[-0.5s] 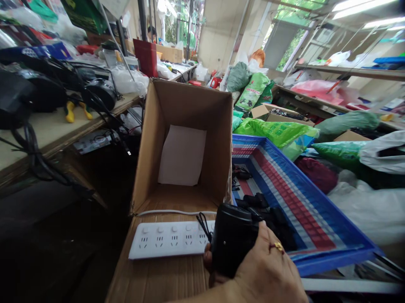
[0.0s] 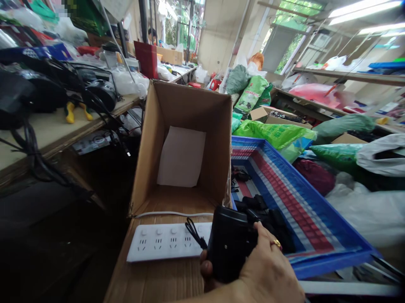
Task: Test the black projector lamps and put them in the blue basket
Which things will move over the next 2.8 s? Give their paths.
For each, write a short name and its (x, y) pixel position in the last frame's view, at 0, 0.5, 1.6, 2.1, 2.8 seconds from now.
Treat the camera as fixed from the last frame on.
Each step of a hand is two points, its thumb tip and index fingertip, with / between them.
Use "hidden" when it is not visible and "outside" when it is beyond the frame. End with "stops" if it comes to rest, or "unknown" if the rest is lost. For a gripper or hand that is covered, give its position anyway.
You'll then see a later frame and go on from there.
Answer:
black projector lamp: (232, 244) (264, 241) (295, 296) (293, 301) outside
left hand: (264, 263)/(272, 245) (271, 277)/(249, 213) outside/(273, 268) outside/(279, 282) outside/(291, 302)

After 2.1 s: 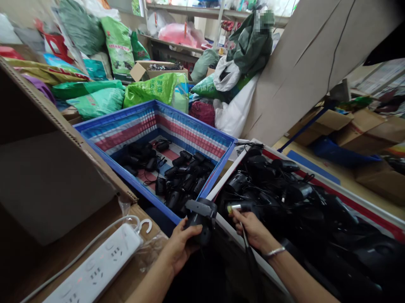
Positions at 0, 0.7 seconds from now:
black projector lamp: (200, 221) (208, 216)
small yellow-tipped hammer: (237, 210) (231, 185)
left hand: (200, 225)/(192, 216) (210, 224)/(204, 219)
right hand: (231, 208)/(230, 211) (237, 205)/(231, 193)

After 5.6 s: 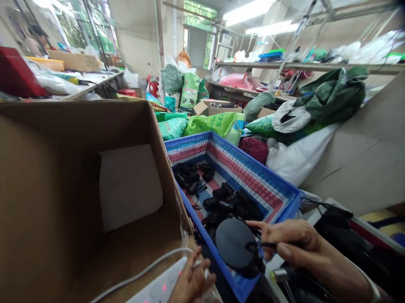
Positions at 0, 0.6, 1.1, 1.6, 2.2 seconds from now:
black projector lamp: (235, 246) outside outside (177, 298) outside
left hand: (194, 267)/(212, 252) outside/(182, 298) outside outside outside
right hand: (272, 249)/(268, 268) outside/(227, 269) (242, 292)/(236, 245) (191, 282)/(186, 286) (170, 299)/outside

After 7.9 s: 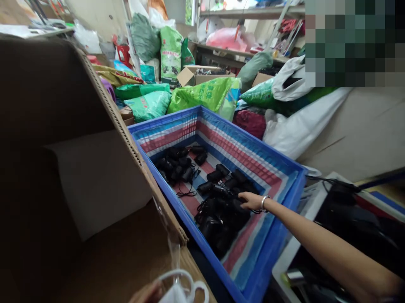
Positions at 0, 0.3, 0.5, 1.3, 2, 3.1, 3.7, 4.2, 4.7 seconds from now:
black projector lamp: (238, 210) (275, 250) hidden outside hidden outside outside outside outside
right hand: (238, 203)/(239, 204) (276, 221)/(269, 212) unknown

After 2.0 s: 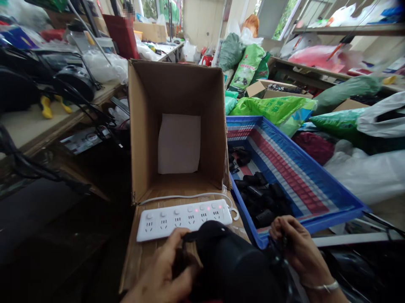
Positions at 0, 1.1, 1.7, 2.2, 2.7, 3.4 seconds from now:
black projector lamp: (233, 263) (202, 187) (219, 195) (229, 203) (227, 204) (225, 206)
left hand: (198, 259)/(199, 245) (182, 206)/(173, 196) (199, 203)/(192, 193) (201, 207)/(196, 195) (199, 206)/(196, 197) (202, 214)/(198, 201)
right hand: (281, 221)/(283, 222) (221, 206)/(221, 210) (221, 211)/(216, 206) (213, 201)/(212, 193) (218, 209)/(217, 199) (215, 215)/(214, 207)

